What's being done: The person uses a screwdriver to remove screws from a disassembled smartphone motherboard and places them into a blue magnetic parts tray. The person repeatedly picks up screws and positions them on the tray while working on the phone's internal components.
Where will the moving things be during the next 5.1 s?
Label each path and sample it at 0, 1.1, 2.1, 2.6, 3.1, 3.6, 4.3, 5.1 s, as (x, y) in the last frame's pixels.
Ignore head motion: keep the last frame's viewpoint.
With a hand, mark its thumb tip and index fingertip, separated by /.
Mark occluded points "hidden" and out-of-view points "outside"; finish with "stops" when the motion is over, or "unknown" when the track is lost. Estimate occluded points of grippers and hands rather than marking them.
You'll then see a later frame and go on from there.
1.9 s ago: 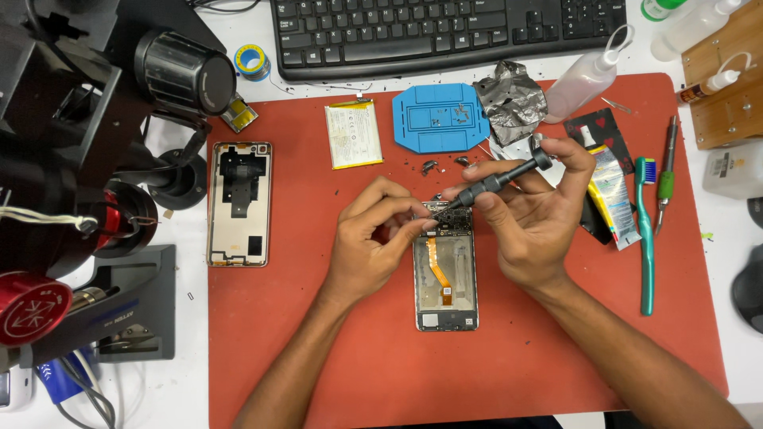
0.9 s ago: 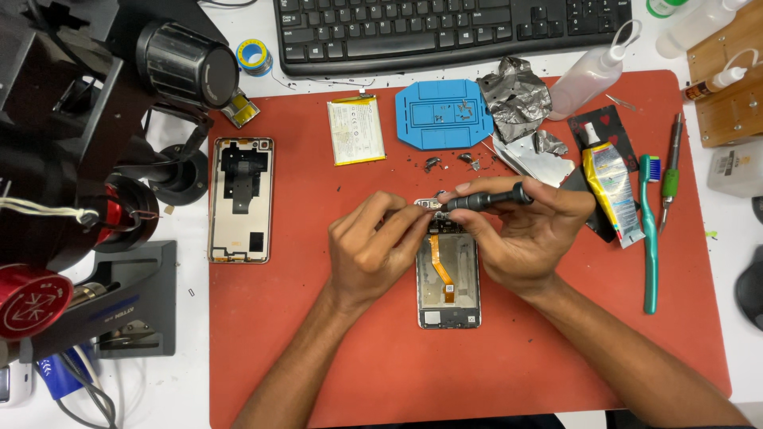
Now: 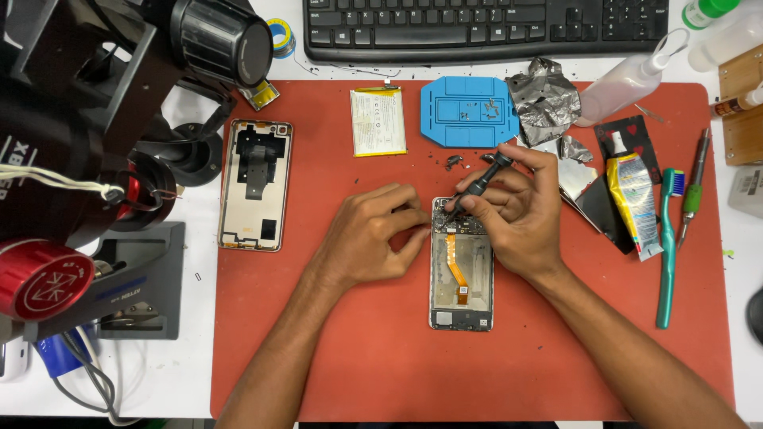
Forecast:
dark gray precision screwdriver: (478, 187) (456, 227) (464, 221) stops
left hand: (425, 230)/(427, 225) (391, 175)/(388, 179) (363, 163)/(359, 149) (337, 148)/(333, 126) (405, 194)/(389, 141) (397, 180)/(376, 143) (409, 196)/(392, 147) (405, 192)/(398, 157)
right hand: (464, 199)/(502, 147) (443, 240)/(459, 217) (443, 236)/(472, 203) (445, 232)/(462, 205) (453, 232)/(466, 212) stops

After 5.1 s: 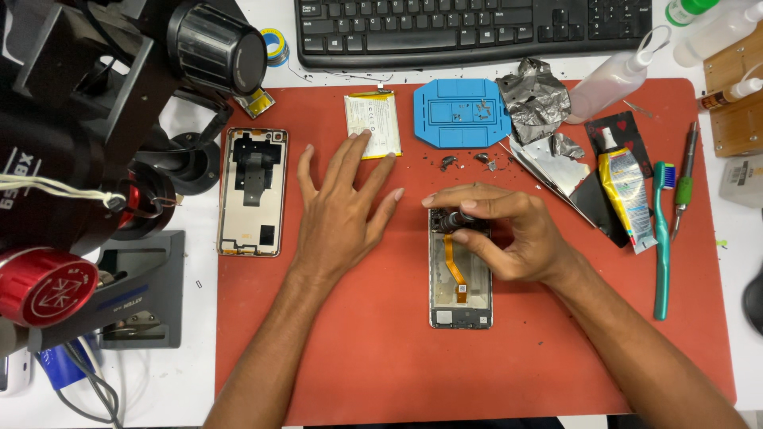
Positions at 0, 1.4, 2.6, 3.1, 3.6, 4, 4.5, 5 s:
dark gray precision screwdriver: (455, 220) (462, 221) (448, 225) (445, 233) (524, 157) (536, 112) (519, 98) (527, 104)
left hand: (400, 193)/(392, 159) (402, 193)/(365, 216) (399, 196)/(372, 218) (401, 202)/(377, 222) (379, 174)/(384, 158) (409, 144)/(405, 143) (398, 147)/(376, 181) (384, 143)/(396, 143)
right hand: (446, 231)/(458, 209) (444, 237)/(468, 210) (439, 238)/(451, 217) (433, 236)/(441, 229) (513, 166)/(577, 112) (522, 111)/(562, 97) (499, 96)/(532, 88) (515, 102)/(549, 91)

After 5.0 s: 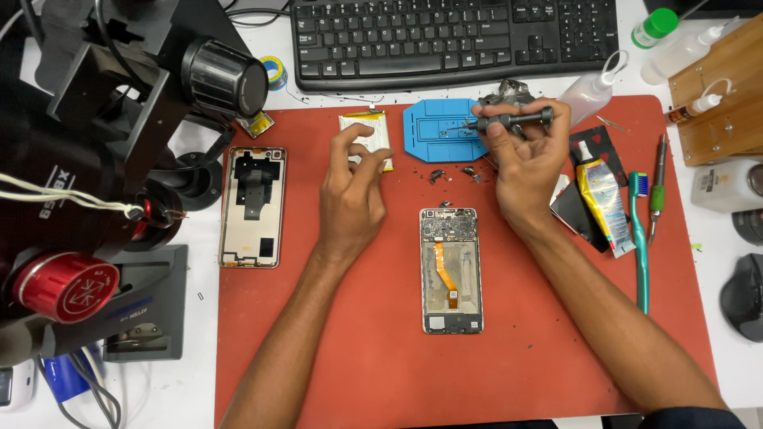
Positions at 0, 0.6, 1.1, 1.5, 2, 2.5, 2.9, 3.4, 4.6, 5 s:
dark gray precision screwdriver: (507, 120) (505, 125) (498, 125) (497, 125) (498, 125) (496, 125) (507, 124) (497, 170) (513, 190) (513, 187)
left hand: (377, 158)/(388, 158) (399, 175)/(394, 181) (393, 171)/(397, 170) (404, 182)/(395, 192) (411, 184)/(392, 199) (413, 180)/(398, 192) (411, 182)/(387, 204) (437, 202)/(433, 194) (438, 207)/(444, 205) (440, 208)/(443, 205)
right hand: (495, 119)/(525, 109) (495, 124)/(521, 115) (491, 126)/(516, 113) (484, 127)/(508, 114) (488, 125)/(512, 114) (488, 122)/(512, 115) (498, 122)/(523, 114) (488, 171)/(519, 158) (507, 193)/(537, 173) (508, 192)/(536, 171)

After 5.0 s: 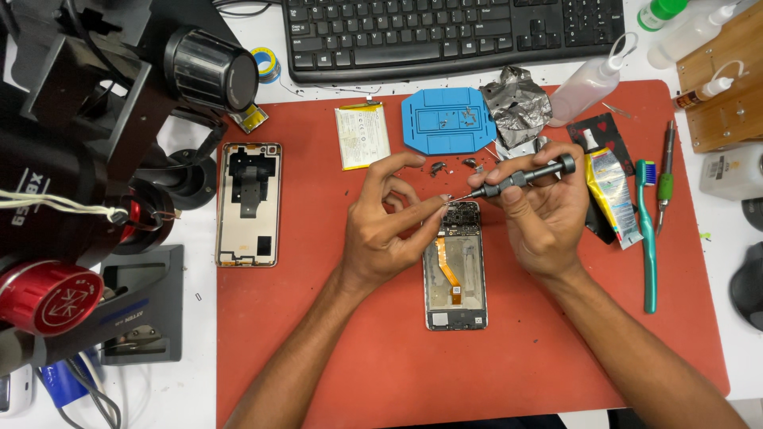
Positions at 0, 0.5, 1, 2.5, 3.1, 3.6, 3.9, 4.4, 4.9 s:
dark gray precision screwdriver: (516, 180) (516, 182) (508, 196) (490, 195) (466, 225) (478, 222) stops
left hand: (441, 203)/(444, 200) (440, 204)/(443, 199) (445, 208)/(447, 206) (431, 221)/(426, 214) (427, 220)/(424, 213) (416, 211)/(418, 209) (417, 210)/(417, 208) (418, 212)/(415, 213) (419, 217)/(424, 206)
right hand: (511, 184)/(540, 163) (505, 186)/(539, 160) (483, 206)/(550, 149) (475, 206)/(516, 160) (463, 255)/(472, 226) (484, 242)/(489, 219) (485, 238)/(486, 216) (483, 238)/(494, 218) (477, 238)/(488, 216)

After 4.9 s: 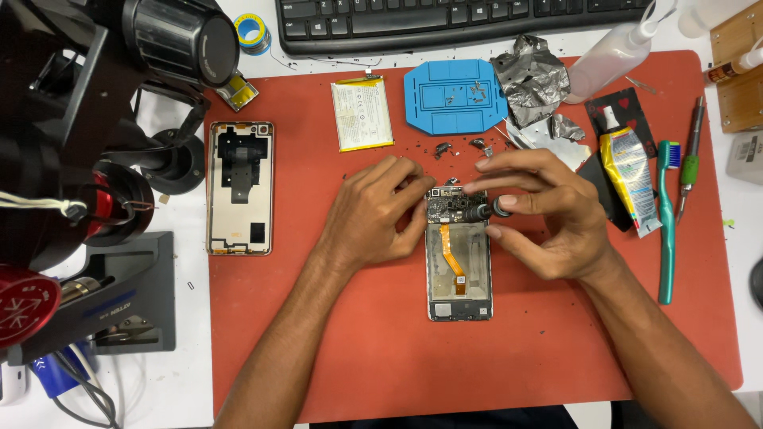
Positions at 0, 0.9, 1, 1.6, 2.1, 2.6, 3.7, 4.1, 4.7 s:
dark gray precision screwdriver: (490, 210) (481, 208) (484, 204) (480, 205) (475, 209) (474, 207) (507, 96) stops
left hand: (423, 202)/(429, 190) (417, 203)/(431, 188) (414, 204)/(430, 189) (426, 214)/(425, 195) (445, 246)/(430, 192) (445, 247)/(431, 193) (445, 235)/(429, 193) stops
right hand: (485, 227)/(500, 203) (468, 221)/(494, 193) (468, 220)/(501, 187) (469, 222)/(498, 185) (465, 221)/(490, 186) (464, 222)/(480, 190) (489, 93)/(535, 84) stops

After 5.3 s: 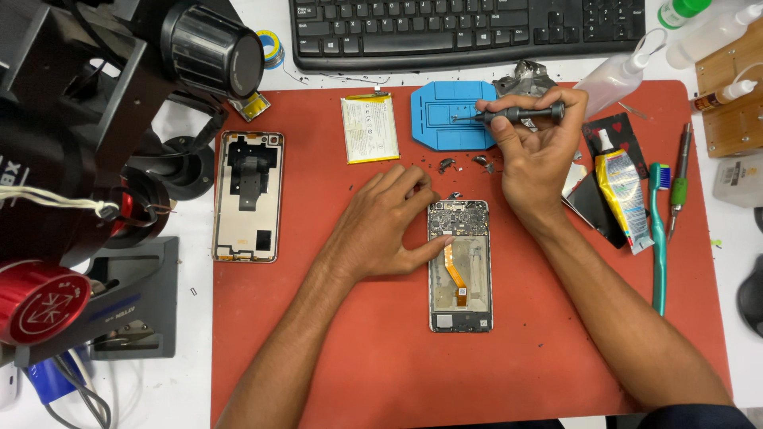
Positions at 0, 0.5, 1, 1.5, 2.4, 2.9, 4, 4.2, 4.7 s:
dark gray precision screwdriver: (513, 114) (508, 115) (523, 117) (501, 119) (490, 115) (488, 120) (528, 182) stops
left hand: (447, 242)/(437, 204) (447, 240)/(437, 204) (436, 200)/(430, 183) (431, 194)/(423, 195) (426, 188)/(418, 188) (426, 189)/(420, 189) (454, 205)/(454, 201) (457, 209)/(455, 205) (457, 210)/(457, 209)
right hand: (497, 111)/(538, 104) (493, 112)/(531, 110) (509, 112)/(549, 106) (481, 115)/(518, 112) (473, 112)/(506, 109) (471, 120)/(502, 112) (524, 185)/(548, 167) stops

